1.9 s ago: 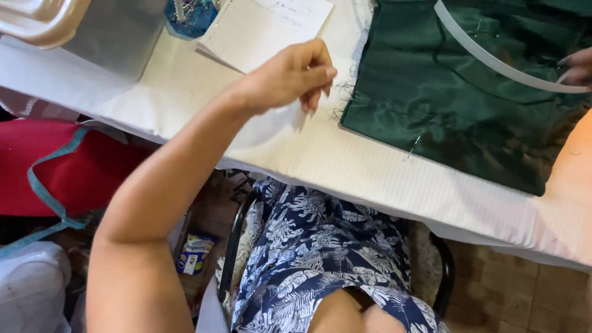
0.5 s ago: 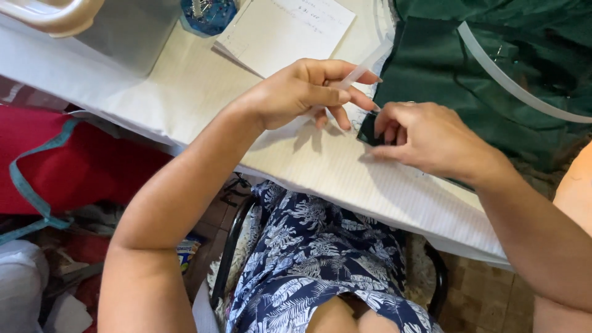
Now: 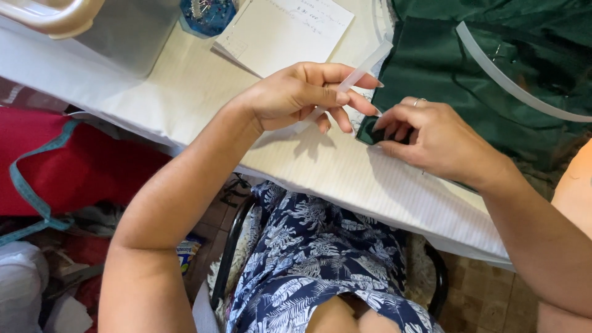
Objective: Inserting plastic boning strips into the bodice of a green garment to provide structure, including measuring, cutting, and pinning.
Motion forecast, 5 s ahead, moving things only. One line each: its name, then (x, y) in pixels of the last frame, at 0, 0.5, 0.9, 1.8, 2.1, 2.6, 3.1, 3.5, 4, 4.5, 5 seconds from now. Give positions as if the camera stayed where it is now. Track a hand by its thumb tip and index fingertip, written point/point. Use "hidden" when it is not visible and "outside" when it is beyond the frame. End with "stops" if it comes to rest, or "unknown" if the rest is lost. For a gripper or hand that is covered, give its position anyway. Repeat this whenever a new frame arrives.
short translucent plastic boning strip: (343, 86) (340, 88) (346, 86) (336, 101) (334, 98) (358, 89) (389, 69) (379, 60) (382, 60) (384, 60) (358, 82)
left hand: (348, 100)/(374, 86) (348, 78)/(364, 95) (349, 75)/(353, 104) (335, 97)/(338, 125) (359, 97)/(350, 105) (382, 93)/(369, 103) (406, 90)/(386, 84) (394, 83)/(382, 69) (390, 96)/(383, 70) (392, 89)/(385, 70) (363, 84)/(360, 87)
right hand: (381, 149)/(378, 134) (385, 149)/(388, 145) (392, 122)/(395, 111) (378, 125)/(396, 119) (389, 154)/(397, 149) (405, 134)/(412, 128) (409, 114)/(418, 113) (398, 117)/(424, 93) (411, 97)/(419, 94) (401, 113)/(414, 103) (403, 108)/(408, 99)

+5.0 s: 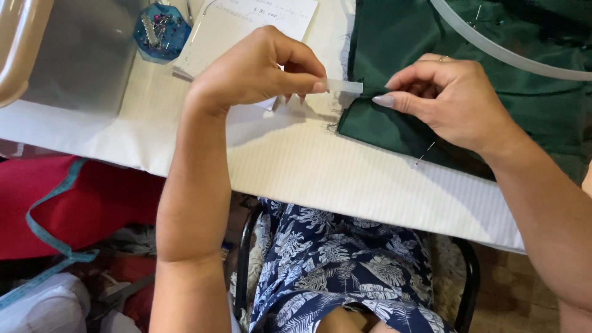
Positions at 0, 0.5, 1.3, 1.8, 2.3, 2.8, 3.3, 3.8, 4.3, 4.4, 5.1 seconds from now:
short translucent plastic boning strip: (317, 85) (315, 89) (314, 90) (314, 87) (313, 86) (311, 93) (311, 92) (315, 93) (352, 100) (359, 107) (476, 133)
left hand: (323, 87)/(322, 89) (325, 90)/(321, 92) (325, 90)/(321, 92) (324, 89)/(320, 94) (321, 93)/(321, 94) (317, 102)/(319, 98) (317, 100)/(319, 98) (319, 101)/(321, 97) (348, 107)/(361, 103) (354, 111)/(362, 111) (381, 97)/(374, 103)
right hand: (380, 102)/(386, 90) (381, 102)/(386, 92) (381, 103)/(384, 93) (380, 103)/(384, 94) (378, 105)/(383, 95) (378, 106)/(383, 96) (379, 107)/(383, 95) (378, 106)/(382, 94) (400, 88)/(386, 97) (396, 100)/(388, 106) (537, 127)/(522, 140)

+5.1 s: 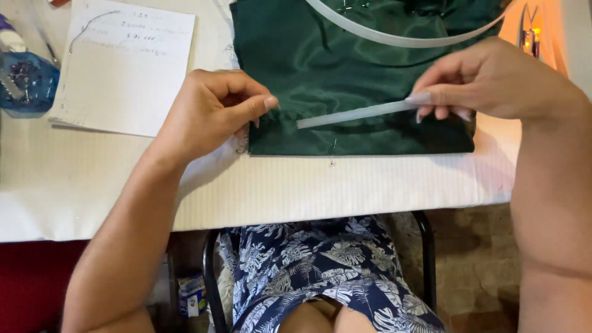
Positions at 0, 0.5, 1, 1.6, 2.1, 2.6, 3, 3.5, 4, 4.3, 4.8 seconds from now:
short translucent plastic boning strip: (377, 110) (392, 115) (394, 101) (332, 1) (310, 7) (305, 29) (301, 6) (293, 23) outside outside outside
left hand: (273, 100)/(271, 107) (270, 113)/(241, 117) (323, 104)/(329, 64) (330, 68)/(359, 36) (315, 47)/(338, 21) (313, 45)/(335, 24) (310, 40)/(335, 21) (302, 27)/(318, 47) (293, 19)/(321, 22) (275, 10)/outside (292, 20)/(270, 32)
right hand: (422, 94)/(416, 107) (434, 101)/(435, 103) (439, 44)/(437, 29) outside (303, 19)/outside (291, 11)/outside outside (285, 0)/outside outside outside outside

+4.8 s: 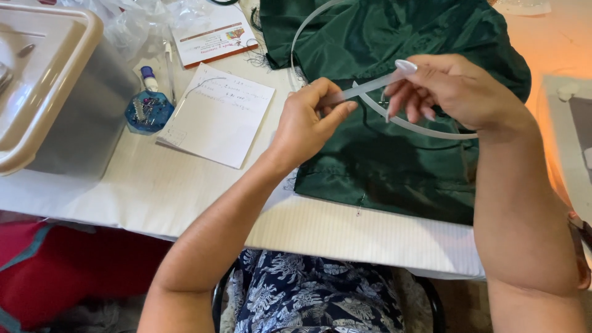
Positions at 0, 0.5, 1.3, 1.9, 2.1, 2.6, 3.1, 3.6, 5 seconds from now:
short translucent plastic boning strip: (363, 89) (361, 79) (350, 81) (363, 97) (361, 106) (358, 96) (335, 98) (359, 85) (340, 77)
left hand: (354, 105)/(337, 109) (343, 87)/(331, 118) (322, 76)/(310, 123) (348, 95)/(322, 119) (351, 105)/(328, 120) (349, 91)/(327, 114) (321, 75)/(317, 110) (333, 80)/(302, 101) (314, 66)/(291, 94)
right hand: (401, 66)/(388, 98) (390, 63)/(380, 98) (386, 73)/(381, 102) (394, 86)/(384, 101) (380, 99)/(391, 117) (361, 76)/(382, 107) (356, 81)/(358, 117) (394, 65)/(400, 103) (387, 68)/(389, 107)

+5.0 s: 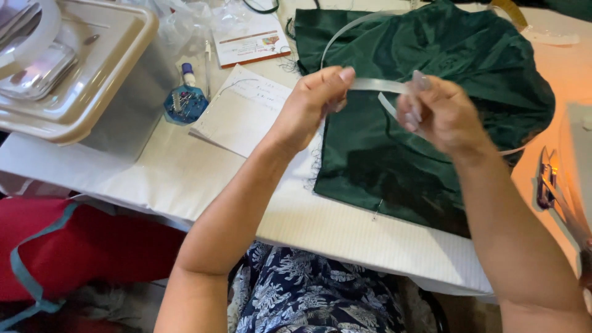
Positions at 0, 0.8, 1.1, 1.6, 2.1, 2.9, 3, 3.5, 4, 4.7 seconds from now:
short translucent plastic boning strip: (373, 84) (386, 104) (373, 102) (378, 101) (378, 99) (376, 105) (376, 106) (379, 114) (360, 122) (366, 122)
left hand: (351, 72)/(326, 96) (378, 96)/(352, 130) (369, 86)/(343, 119) (370, 92)/(348, 118) (366, 85)/(351, 116) (364, 93)/(349, 116) (365, 94)/(352, 117) (369, 102)/(356, 124) (350, 95)/(347, 133) (361, 95)/(351, 122)
right hand: (417, 80)/(416, 117) (391, 93)/(408, 119) (385, 95)/(392, 120) (382, 103)/(401, 118) (384, 98)/(400, 117) (388, 103)/(398, 108) (389, 105)/(398, 109) (383, 117)/(391, 127) (365, 122)/(380, 139) (368, 122)/(382, 130)

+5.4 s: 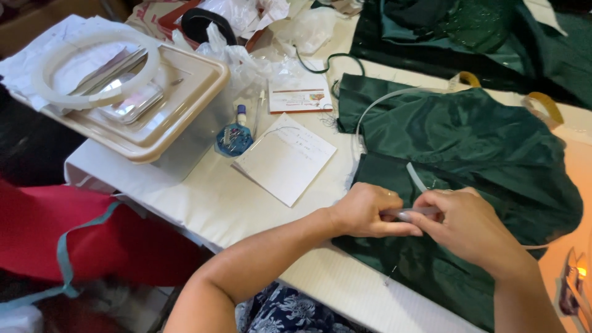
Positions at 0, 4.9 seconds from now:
left hand: (414, 233)/(381, 218) (411, 189)/(382, 200)

